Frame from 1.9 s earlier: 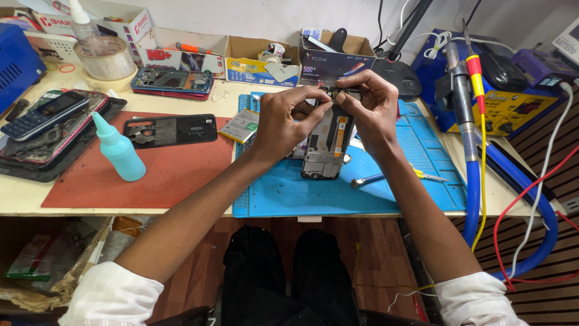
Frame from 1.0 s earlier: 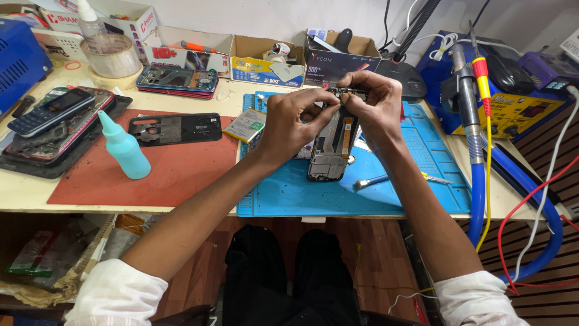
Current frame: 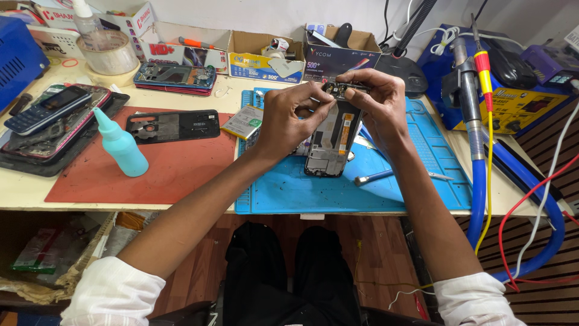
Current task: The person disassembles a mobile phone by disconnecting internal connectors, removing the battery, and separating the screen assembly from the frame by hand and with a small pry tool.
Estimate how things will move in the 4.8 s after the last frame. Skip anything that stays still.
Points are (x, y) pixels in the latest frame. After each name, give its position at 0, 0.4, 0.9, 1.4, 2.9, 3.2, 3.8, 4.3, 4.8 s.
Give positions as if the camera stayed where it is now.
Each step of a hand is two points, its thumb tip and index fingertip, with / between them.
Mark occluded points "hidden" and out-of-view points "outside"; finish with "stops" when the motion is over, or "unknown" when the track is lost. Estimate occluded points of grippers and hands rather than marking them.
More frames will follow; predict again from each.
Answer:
left hand: (332, 102)/(329, 100) (331, 103)/(326, 96) (320, 96)/(327, 75) (328, 101)/(335, 79) (325, 101)/(329, 82) (324, 97)/(326, 82) (318, 97)/(326, 82) (323, 98)/(322, 83) (322, 96)/(324, 92)
right hand: (346, 94)/(342, 79) (340, 97)/(340, 81) (340, 94)/(343, 81) (340, 92)/(347, 82) (336, 94)/(343, 86) (334, 96)/(341, 86) (334, 95)/(341, 87) (329, 99)/(329, 87) (339, 91)/(339, 82)

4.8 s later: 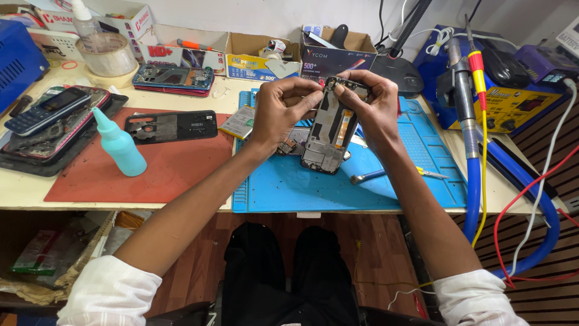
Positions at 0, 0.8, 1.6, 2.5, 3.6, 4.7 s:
left hand: (320, 94)/(321, 90) (320, 96)/(319, 91) (321, 101)/(321, 92) (318, 97)/(321, 90) (323, 131)/(331, 82) (318, 93)/(326, 95)
right hand: (336, 89)/(337, 80) (336, 88)/(336, 79) (336, 88)/(338, 78) (336, 91)/(336, 81) (346, 82)/(347, 74) (326, 96)/(324, 83)

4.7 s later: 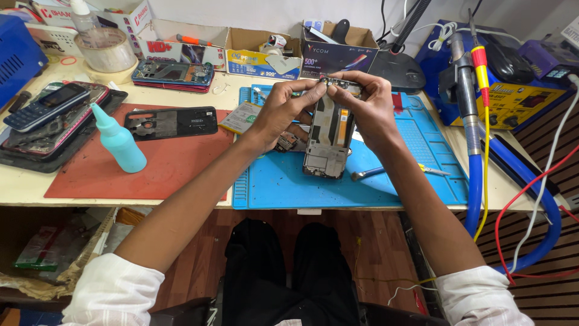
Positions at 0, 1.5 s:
opened phone frame with orange flex cable: (331, 129) (274, 87)
left hand: (322, 88)/(330, 90) (250, 54)/(264, 59)
right hand: (330, 90)/(328, 78) (322, 114)/(317, 106)

